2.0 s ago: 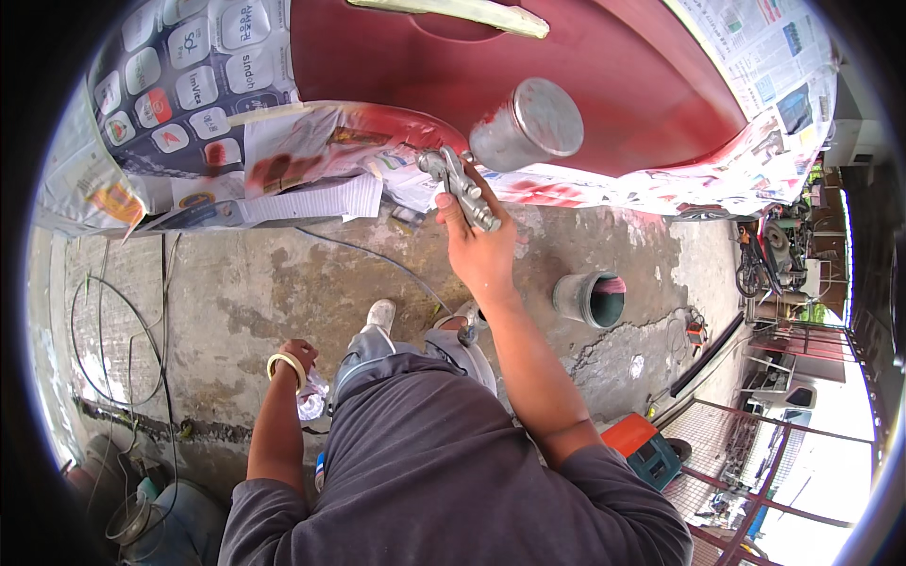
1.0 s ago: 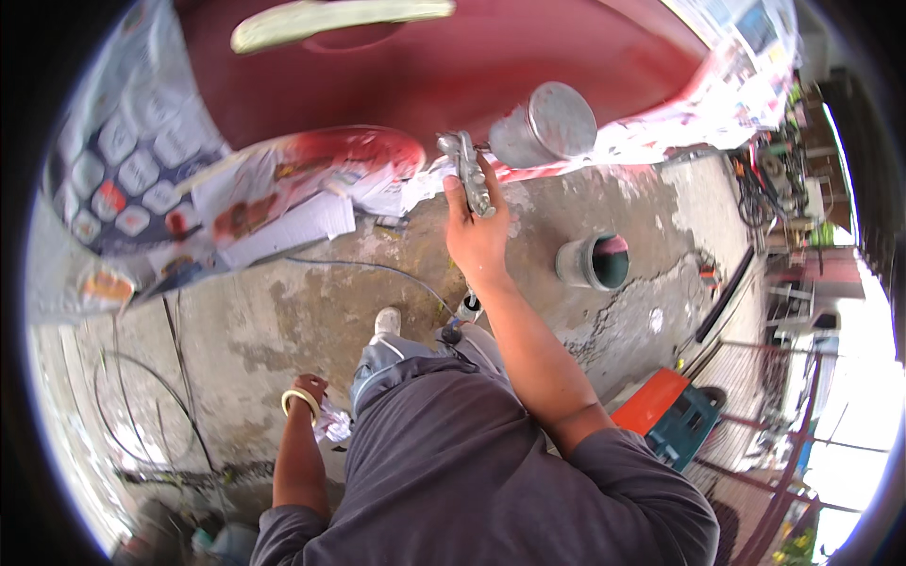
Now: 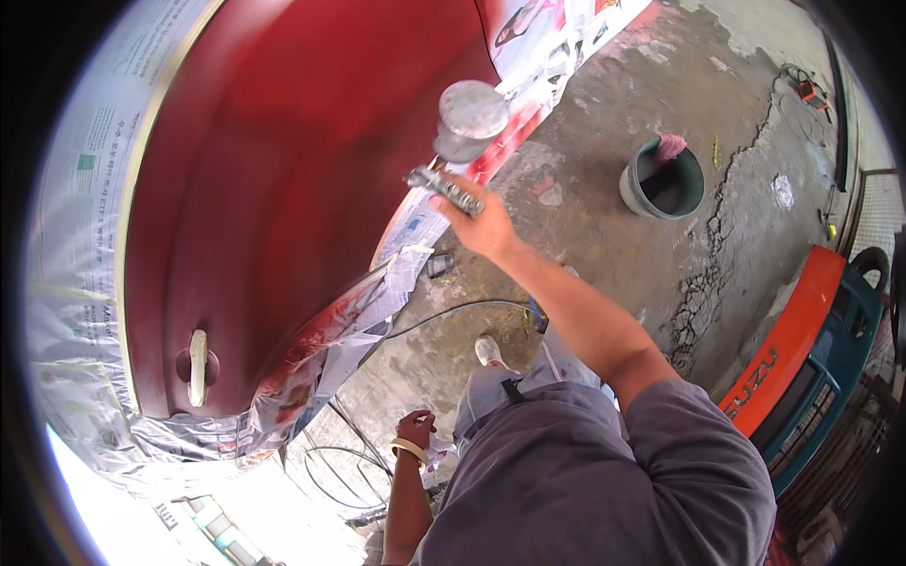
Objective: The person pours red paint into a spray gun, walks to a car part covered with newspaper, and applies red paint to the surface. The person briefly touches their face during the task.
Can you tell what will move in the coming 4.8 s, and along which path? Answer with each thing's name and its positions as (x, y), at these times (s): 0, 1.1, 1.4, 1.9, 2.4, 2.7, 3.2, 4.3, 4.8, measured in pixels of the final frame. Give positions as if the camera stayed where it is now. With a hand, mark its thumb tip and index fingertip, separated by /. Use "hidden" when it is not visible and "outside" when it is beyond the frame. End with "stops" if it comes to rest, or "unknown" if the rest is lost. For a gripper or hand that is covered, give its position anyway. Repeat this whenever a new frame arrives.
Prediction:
metal spray gun with paint cup: (453, 158) (496, 109) (437, 172) (560, 47) (487, 107) (453, 131) (556, 17) outside (437, 76)
crumpled paint-stained white paper: (436, 450) (438, 462) (429, 444) (427, 443) (429, 432) (432, 429) hidden hidden (419, 416)
left hand: (434, 418)/(431, 415) (436, 423)/(433, 421) (431, 409)/(427, 406) (428, 407)/(424, 405) (432, 398)/(429, 394) (438, 398)/(434, 395) (432, 407)/(428, 405) (425, 397)/(422, 393) (422, 379)/(420, 376)
right hand: (431, 203)/(442, 177) (475, 138)/(482, 117) (431, 216)/(431, 190) (523, 72)/(534, 60) (458, 156)/(465, 130) (435, 186)/(436, 163) (514, 58)/(535, 37) (509, 20)/(533, 7) (408, 137)/(423, 111)

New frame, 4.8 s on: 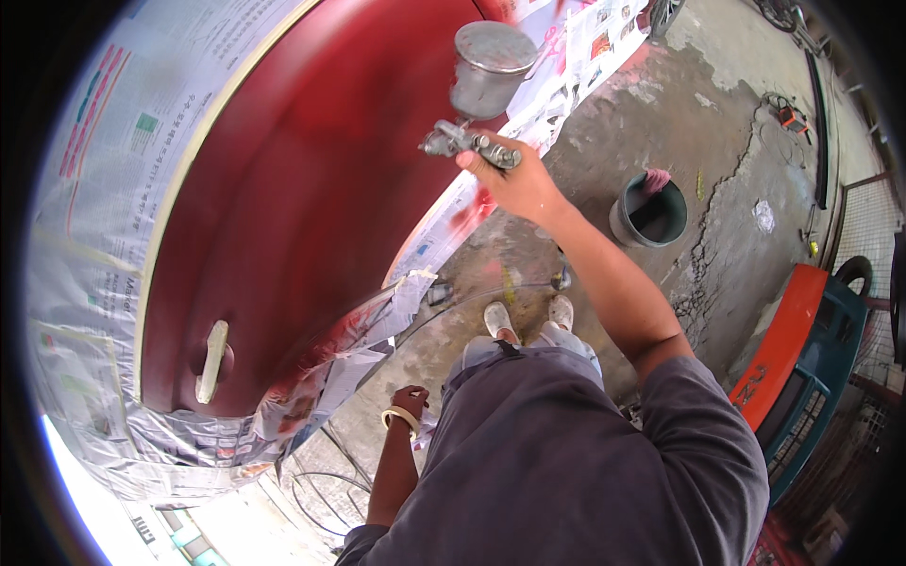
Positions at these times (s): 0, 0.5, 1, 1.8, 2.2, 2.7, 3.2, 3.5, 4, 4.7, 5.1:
metal spray gun with paint cup: (478, 113) (564, 13) (490, 68) (537, 19) (452, 67) outside (470, 32) outside (463, 10) outside outside
crumpled paint-stained white paper: (423, 429) (431, 431) (433, 425) (431, 431) (428, 415) (429, 427) (418, 401) (419, 409) (430, 389) hidden hidden
left hand: (427, 393)/(425, 391) (429, 397)/(427, 396) (431, 392)/(429, 391) (429, 396)/(428, 397) (426, 379)/(424, 379) (427, 396)/(426, 396) (420, 367)/(419, 367) (420, 376)/(419, 376) (428, 352)/(427, 354) (485, 344)/(480, 346) (491, 330)/(485, 332)
right hand: (456, 159)/(462, 141) (527, 39)/(549, 57) (456, 115)/(465, 119) (487, 48)/(497, 59) (422, 100)/(433, 109) (492, 18)/(506, 30) (393, 77)/(417, 94) outside/(502, 5) (396, 20)/(414, 38) outside outside

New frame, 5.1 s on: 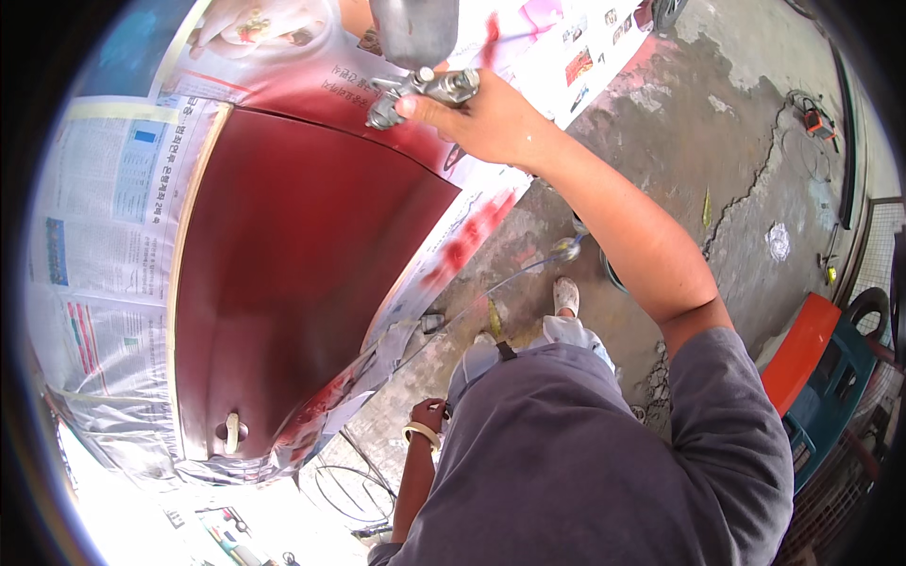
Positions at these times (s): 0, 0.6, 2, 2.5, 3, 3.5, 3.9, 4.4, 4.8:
metal spray gun with paint cup: (420, 71) (489, 131) (692, 310) (793, 370) (793, 370) hidden hidden hidden hidden
crumpled paint-stained white paper: hidden hidden (504, 381) (575, 375) (662, 362) (811, 205) (792, 189) (788, 104) hidden
left hand: (445, 403)/(443, 401) (443, 408)/(438, 406) (493, 361)/(489, 363) (546, 403)/(539, 404) (670, 334)/(662, 331) (820, 193)/(816, 188) (803, 181)/(795, 177) (791, 94)/(780, 89) unknown
right hand: (395, 106)/(413, 108) (467, 167)/(478, 173) (633, 312)/(647, 299) (682, 390)/(689, 378) unknown

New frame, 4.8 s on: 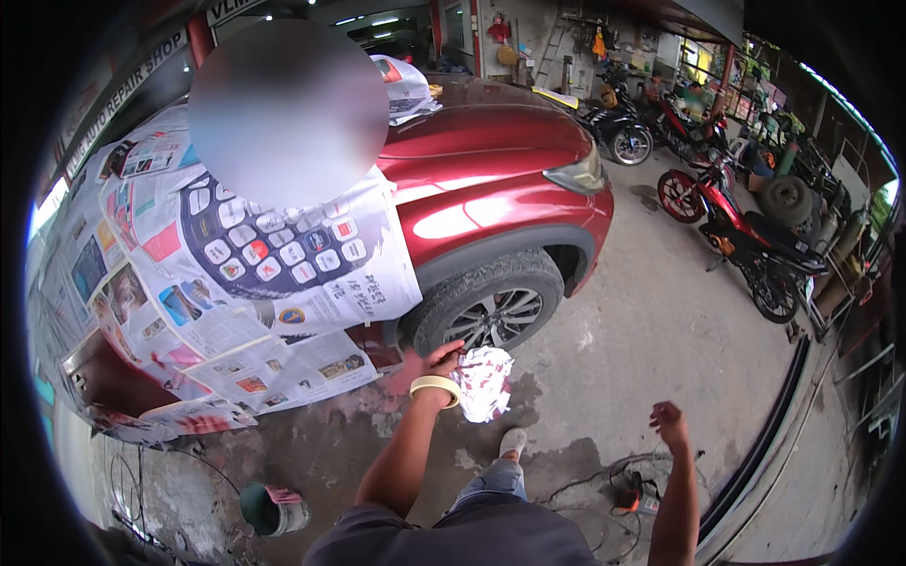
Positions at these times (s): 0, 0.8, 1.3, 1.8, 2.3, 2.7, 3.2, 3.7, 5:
left hand: (455, 355)/(458, 343) (527, 176)/(527, 187) (691, 234)/(690, 243) (661, 202)/(660, 207) (655, 158)/(654, 160) (634, 169)/(631, 169) (646, 130)/(645, 131) (647, 134)/(646, 135) (622, 110)/(623, 109)
right hand: (658, 415)/(655, 415) (626, 421)/(624, 424) (644, 290)/(639, 286) (687, 266)/(688, 270) (675, 274)/(675, 280) (683, 168)/(685, 165) (661, 171)/(662, 175) (674, 175)/(674, 181) (672, 136)/(673, 137)

